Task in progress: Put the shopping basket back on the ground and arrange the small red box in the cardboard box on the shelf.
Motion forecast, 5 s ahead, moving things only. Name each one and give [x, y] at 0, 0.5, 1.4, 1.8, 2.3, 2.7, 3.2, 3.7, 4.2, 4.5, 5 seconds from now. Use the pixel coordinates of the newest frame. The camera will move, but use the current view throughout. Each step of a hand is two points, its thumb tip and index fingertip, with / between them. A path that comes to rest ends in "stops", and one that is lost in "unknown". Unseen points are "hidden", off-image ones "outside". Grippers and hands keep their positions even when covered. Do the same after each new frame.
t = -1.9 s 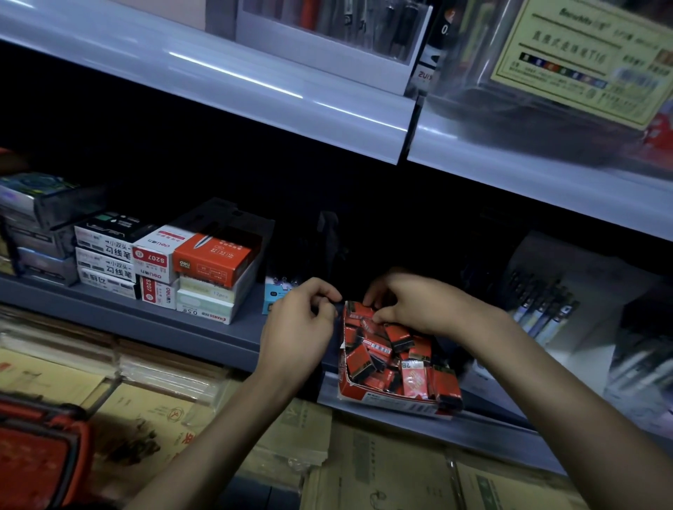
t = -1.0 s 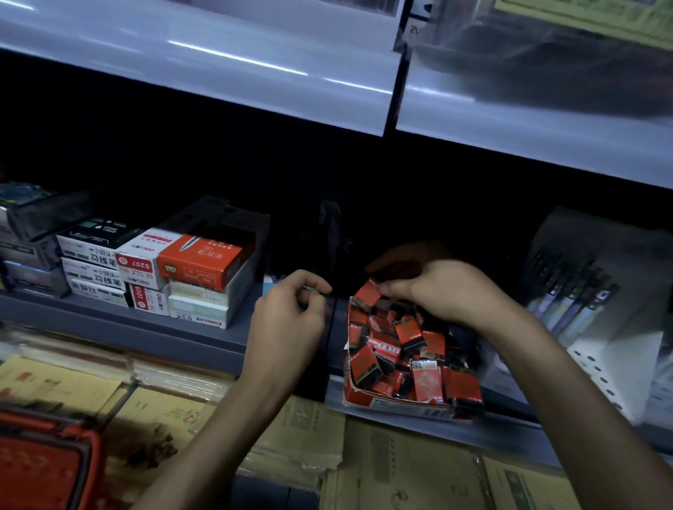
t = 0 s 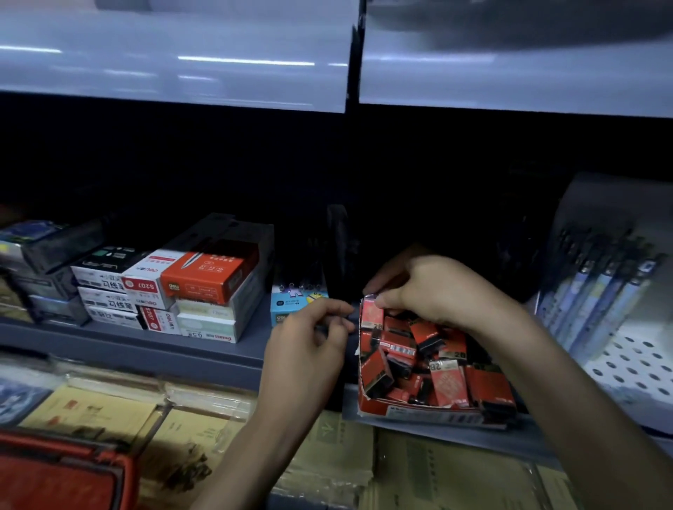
small red box with black end: hidden [395, 322] [394, 300] [340, 280] stops
small red box with black end: hidden hidden hidden hidden hidden hidden hidden [409, 330] [416, 336] [403, 319] [404, 306]
left hand: [336, 321]/[356, 314] [332, 334]/[370, 310] [351, 303]/[366, 294] [339, 286]/[343, 288] [337, 286]/[342, 293] [337, 291]/[340, 294] [337, 288]/[340, 296] [337, 286]/[339, 291] [338, 286]/[340, 295] [337, 289]/[341, 294] [340, 283]/[342, 294]
right hand: [373, 297]/[367, 293] [394, 285]/[391, 281] [384, 299]/[397, 283] [384, 294]/[389, 284] [374, 318]/[388, 318] [394, 319]/[386, 328] [404, 307]/[396, 322] [389, 324]/[406, 318] [391, 328]/[398, 312] [404, 325]/[403, 309] [411, 305]/[406, 287]

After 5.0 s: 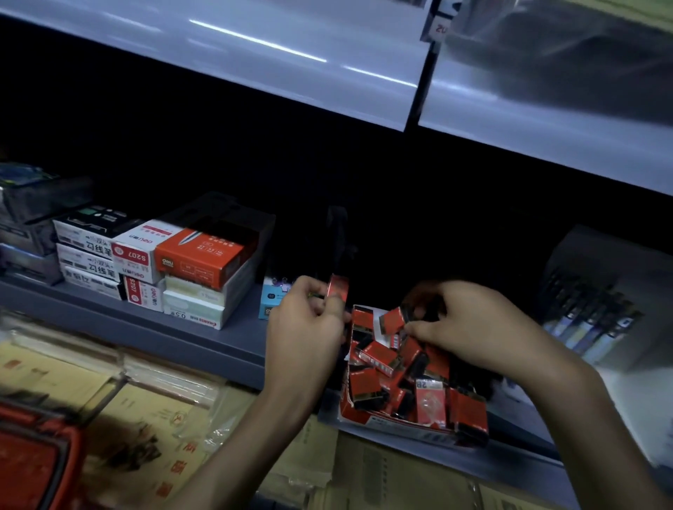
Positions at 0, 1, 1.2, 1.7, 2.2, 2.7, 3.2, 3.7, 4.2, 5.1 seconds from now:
small red box with black end: [338, 288] [342, 293] [342, 292] [342, 293] [342, 294] [385, 296] [389, 316] [386, 330] stops
small red box with black end: [394, 320] [387, 324] [388, 328] [387, 329] [384, 337] [389, 339] hidden hidden hidden hidden
left hand: [338, 288]/[339, 299] [339, 294]/[343, 300] [340, 292]/[343, 298] [338, 295]/[343, 298] [337, 296]/[341, 300] [348, 290]/[372, 294] [332, 284]/[359, 301] [334, 289]/[359, 307] [336, 288]/[361, 310] [344, 296]/[366, 311]
right hand: [402, 320]/[400, 302] [398, 303]/[394, 293] [394, 305]/[385, 297] [394, 306]/[388, 304] [387, 313]/[386, 311] [388, 292]/[391, 286] [387, 299]/[390, 294] [381, 318]/[386, 308] [381, 327]/[412, 321] [409, 302]/[430, 311]

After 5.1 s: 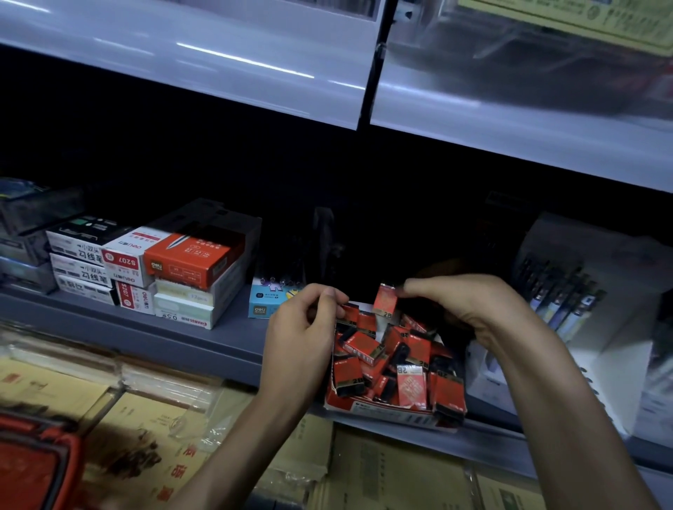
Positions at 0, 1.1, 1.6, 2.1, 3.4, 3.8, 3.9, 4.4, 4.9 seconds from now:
small red box with black end: [386, 300] [392, 341] [392, 341] [396, 346] [384, 283] [387, 317] [385, 322] [384, 329] hidden
left hand: [327, 290]/[349, 303] [330, 289]/[352, 302] [351, 290]/[371, 327] [341, 284]/[366, 320] [354, 288]/[359, 285] [338, 297]/[347, 293] stops
right hand: [390, 293]/[410, 300] [363, 322]/[371, 305] [372, 306]/[379, 305] [389, 339]/[393, 329] [395, 283]/[393, 270] [388, 301]/[384, 296] [386, 302]/[381, 301] [381, 308]/[387, 310] [413, 323]/[419, 307]

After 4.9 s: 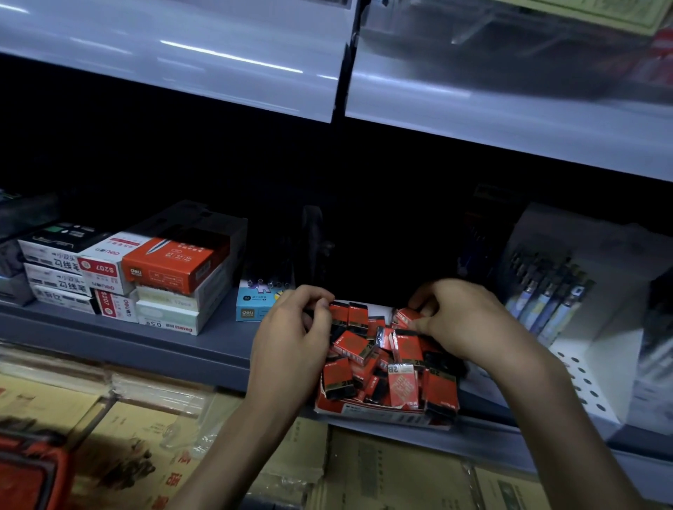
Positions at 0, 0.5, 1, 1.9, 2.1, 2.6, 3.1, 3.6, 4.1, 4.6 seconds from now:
small red box with black end: [405, 320] [391, 306] [386, 306] [383, 318] hidden hidden hidden [381, 322] [395, 300] [362, 280]
small red box with black end: hidden hidden hidden hidden hidden hidden hidden [413, 354] [409, 320] [366, 301]
left hand: [322, 299]/[334, 298] [322, 298]/[333, 297] [321, 299]/[333, 300] [322, 301]/[334, 302] [321, 302]/[335, 302] [321, 303]/[335, 303] [321, 302]/[334, 302] [322, 302]/[335, 300] [340, 291]/[352, 286] [376, 316]/[361, 275]
right hand: [405, 320]/[411, 304] [397, 311]/[394, 283] [393, 297]/[388, 283] [368, 320]/[382, 313] [372, 322]/[383, 319] [378, 318]/[380, 325] [379, 341]/[379, 323] [389, 338]/[396, 329] [392, 292]/[402, 286] [365, 277]/[373, 273]

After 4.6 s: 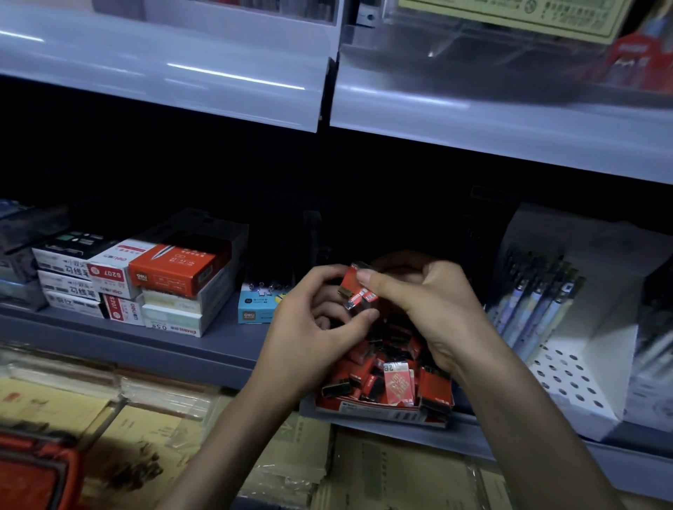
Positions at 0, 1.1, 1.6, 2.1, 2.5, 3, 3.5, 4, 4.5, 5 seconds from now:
small red box with black end: [353, 280] [366, 317] stops
small red box with black end: [362, 301] [329, 291] stops
small red box with black end: hidden [402, 333] [400, 322] [403, 322] [407, 325] [405, 345] [370, 342] [365, 372] [383, 388] [383, 388]
left hand: [371, 315]/[357, 276] [320, 301]/[316, 288] stops
right hand: [360, 278]/[368, 274] [383, 293]/[384, 291] [388, 346]/[403, 311] [401, 316]/[419, 314] [402, 338]/[392, 314] [387, 357]/[382, 333] [371, 356]/[359, 328] [372, 389]/[368, 378] [396, 334]/[394, 324] [390, 339]/[394, 325]

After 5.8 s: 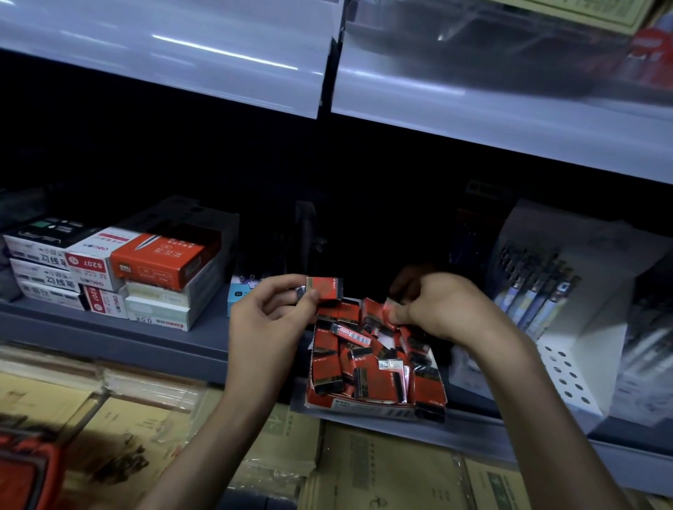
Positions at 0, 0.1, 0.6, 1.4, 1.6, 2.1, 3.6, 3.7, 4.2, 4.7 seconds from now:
small red box with black end: [393, 312] [394, 308] [414, 289] hidden hidden hidden hidden hidden hidden hidden
right hand: [386, 313]/[393, 297] [390, 303]/[393, 287] [399, 293]/[407, 303] [365, 314]/[390, 322] [365, 310]/[394, 330] [358, 319]/[379, 330] [365, 319]/[383, 329] [361, 318]/[379, 330] [368, 314]/[381, 329] [366, 320]/[383, 329]

